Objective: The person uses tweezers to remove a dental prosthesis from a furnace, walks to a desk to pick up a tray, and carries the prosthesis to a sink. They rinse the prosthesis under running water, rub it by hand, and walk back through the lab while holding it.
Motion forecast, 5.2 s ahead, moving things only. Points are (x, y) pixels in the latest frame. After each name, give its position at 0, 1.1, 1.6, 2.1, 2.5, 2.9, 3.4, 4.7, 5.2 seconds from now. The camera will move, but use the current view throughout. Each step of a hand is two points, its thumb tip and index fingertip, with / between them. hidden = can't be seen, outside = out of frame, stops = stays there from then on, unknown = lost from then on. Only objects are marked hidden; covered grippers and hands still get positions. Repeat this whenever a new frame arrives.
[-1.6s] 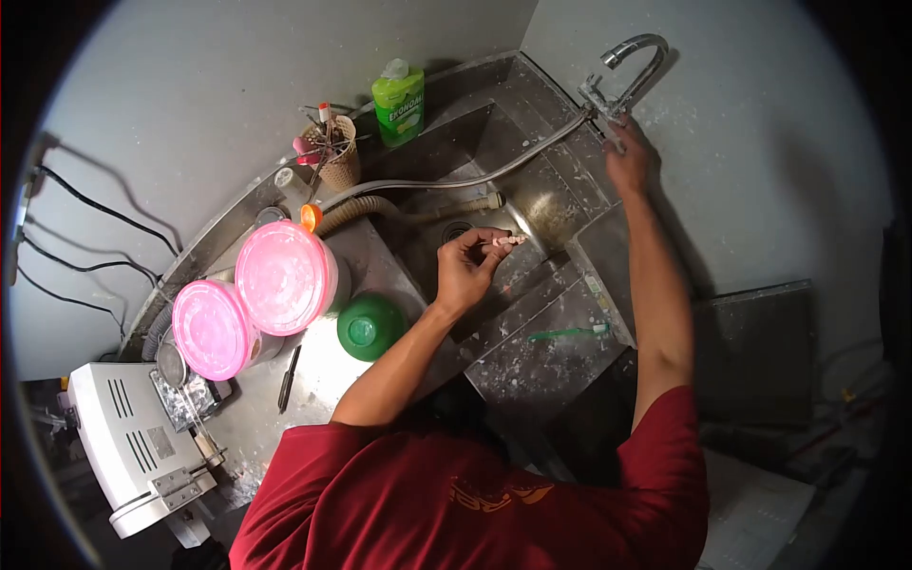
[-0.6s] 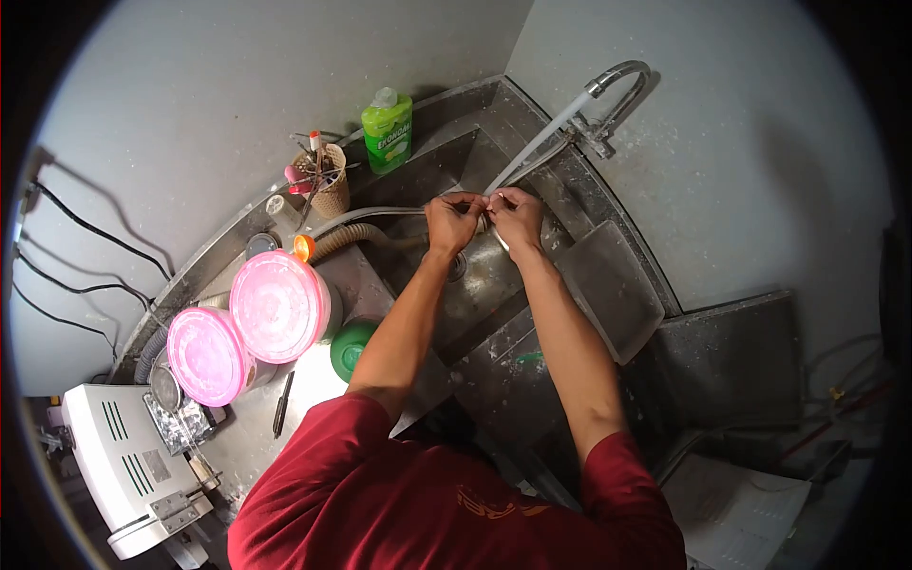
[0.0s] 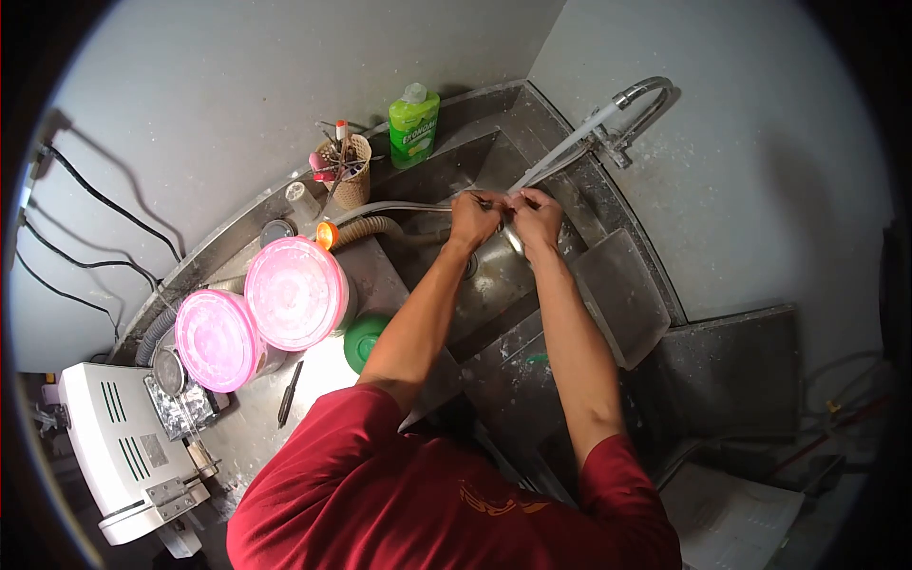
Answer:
pink partial denture with teeth: (507, 204) hidden (503, 225) (509, 220) (490, 185) (481, 199) (511, 231) (515, 211) (513, 211)
left hand: (502, 202)/(503, 199) (514, 215)/(500, 211) (497, 232)/(494, 221) (497, 211)/(492, 203) (557, 234)/(547, 214) (536, 231)/(533, 227) (498, 226)/(503, 220) (504, 212)/(500, 209) (498, 209)/(495, 207)
right hand: (513, 194)/(511, 191) (507, 197)/(501, 191) (506, 233)/(505, 221) (495, 222)/(500, 211) (494, 177)/(492, 177) (476, 197)/(478, 196) (502, 237)/(507, 225) (512, 215)/(513, 203) (511, 206)/(509, 202)

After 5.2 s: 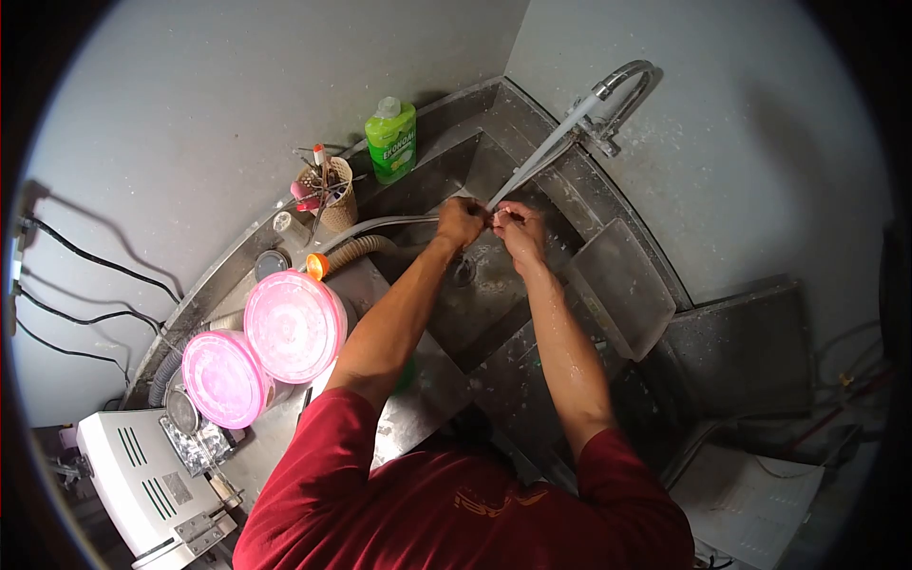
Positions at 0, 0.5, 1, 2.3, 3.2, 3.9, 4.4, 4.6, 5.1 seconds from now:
pink partial denture with teeth: (502, 215) (492, 221) (500, 218) hidden hidden (568, 261) (570, 270) (573, 274) (574, 278)
small white dental crown: hidden hidden hidden hidden (521, 229) (537, 244) (533, 248) (537, 252) (539, 254)
left hand: (486, 215)/(483, 213) (487, 215)/(484, 209) (493, 209)/(498, 206) (495, 215)/(492, 212) (526, 232)/(516, 214) (532, 246)/(532, 225) (528, 251)/(530, 247) (529, 253)/(535, 249) (530, 255)/(537, 244)
right hand: (499, 211)/(497, 206) (496, 216)/(490, 213) (502, 210)/(498, 208) (592, 158)/(592, 154) (575, 212)/(573, 202) (536, 252)/(539, 240) (540, 254)/(536, 243) (542, 257)/(538, 245) (546, 262)/(543, 250)

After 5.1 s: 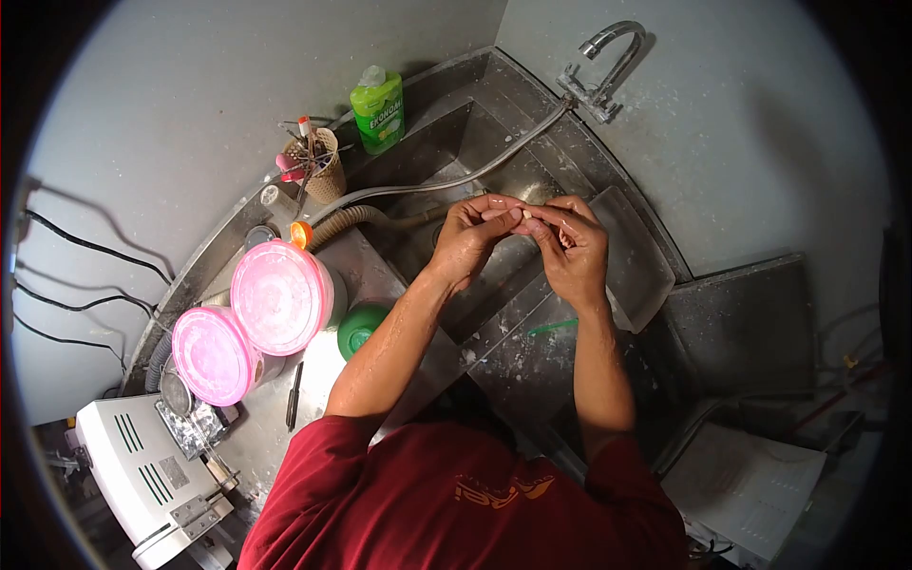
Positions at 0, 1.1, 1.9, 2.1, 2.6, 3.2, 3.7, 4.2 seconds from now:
pink partial denture with teeth: (564, 238) hidden hidden hidden outside hidden hidden hidden
small white dental crown: (526, 214) (514, 249) (600, 401) (609, 487) outside outside outside outside
left hand: (517, 214)/(525, 204) (512, 245)/(509, 248) (604, 397)/(599, 394) (610, 489)/(606, 486) outside outside outside outside
right hand: (534, 222)/(530, 208) (558, 277)/(549, 276) (644, 477)/(636, 472) (608, 536)/(602, 530) outside outside outside outside

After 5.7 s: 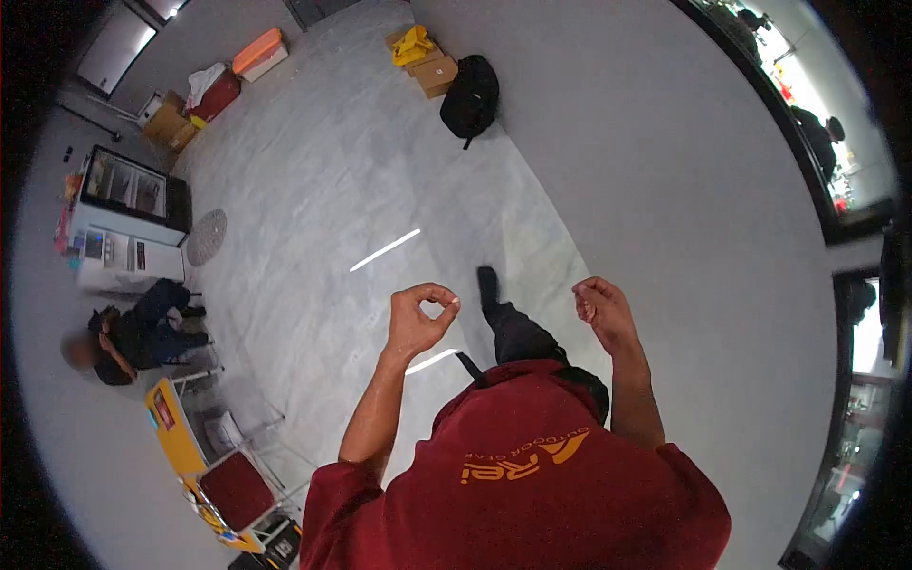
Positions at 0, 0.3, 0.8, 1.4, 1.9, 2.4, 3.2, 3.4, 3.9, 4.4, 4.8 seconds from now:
pink partial denture with teeth: (589, 308) (459, 142) (328, 24) outside hidden hidden outside outside (196, 23) (177, 41) (170, 48)
small white dental crown: (456, 301) (373, 171) (282, 73) (284, 2) outside outside outside (222, 1) (194, 27) (176, 44) (171, 51)
left hand: (456, 302)/(452, 302) (372, 169)/(370, 170) (282, 72)/(281, 75) (283, 3)/(282, 4) outside outside outside (222, 1)/(221, 2) (194, 27)/(194, 28) (176, 43)/(176, 44) (171, 51)/(170, 52)
right hand: (582, 288)/(575, 291) (459, 92)/(455, 96) (324, 20)/(323, 22) outside outside outside outside outside (197, 22)/(196, 22) (177, 40)/(177, 40) (170, 46)/(170, 47)

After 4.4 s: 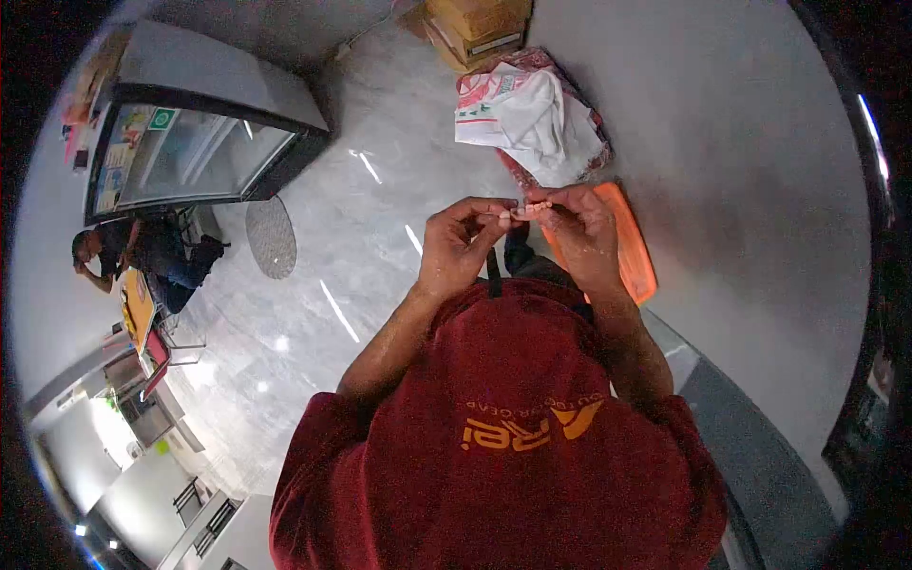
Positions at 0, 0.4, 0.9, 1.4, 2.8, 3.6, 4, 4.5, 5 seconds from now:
pink partial denture with teeth: (532, 209) (505, 146) (496, 137) (523, 134) (619, 236) (698, 449) (707, 458) (747, 463) (785, 431)
small white dental crown: (504, 215) (486, 156) (475, 141) (497, 134) (610, 227) (703, 443) hidden hidden hidden
dark gray door with sign: (755, 456) (755, 456) (755, 456) (755, 456) (755, 456) (755, 456) (762, 457) (780, 443) (800, 430)
left hand: (505, 221)/(508, 209) (484, 161)/(484, 150) (475, 148)/(478, 136) (495, 142)/(499, 127) (606, 230)/(611, 226) (701, 446)/(701, 442) (710, 455)/(707, 455) (750, 462)/(750, 456) (787, 428)/(786, 426)
right hand: (544, 212)/(548, 201) (515, 145)/(520, 139) (502, 141)/(510, 132) (531, 141)/(534, 131) (617, 250)/(630, 246) (719, 465)/(718, 463) (778, 464)/(780, 460) (810, 432)/(815, 432) (827, 418)/(831, 411)

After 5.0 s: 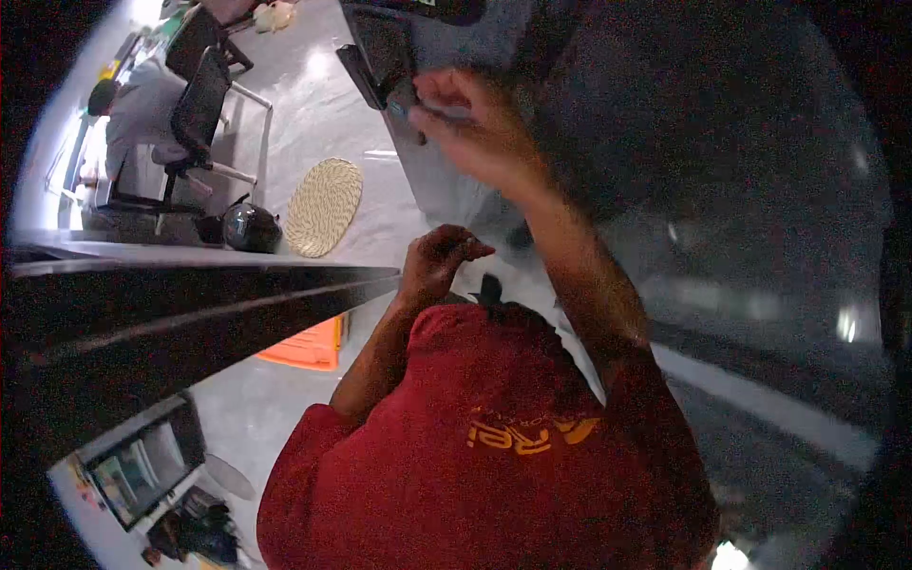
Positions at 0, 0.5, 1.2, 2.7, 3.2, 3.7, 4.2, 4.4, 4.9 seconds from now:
pink partial denture with teeth: (482, 251) (407, 65) (466, 5) outside outside outside outside outside outside
small white dental crown: hidden hidden (463, 0) hidden outside outside outside outside outside
dark gray door with sign: (627, 157) (625, 31) (598, 48) (488, 203) (487, 301) (495, 286) outside stops
left hand: (471, 245)/(473, 243) (410, 56)/(411, 62) outside/(464, 3) outside outside outside outside outside outside
right hand: (411, 116)/(422, 87) (470, 52)/(466, 38) (522, 24)/(527, 36) (346, 176)/(323, 200) (326, 291)/(298, 310) (307, 287)/(292, 293) outside outside outside

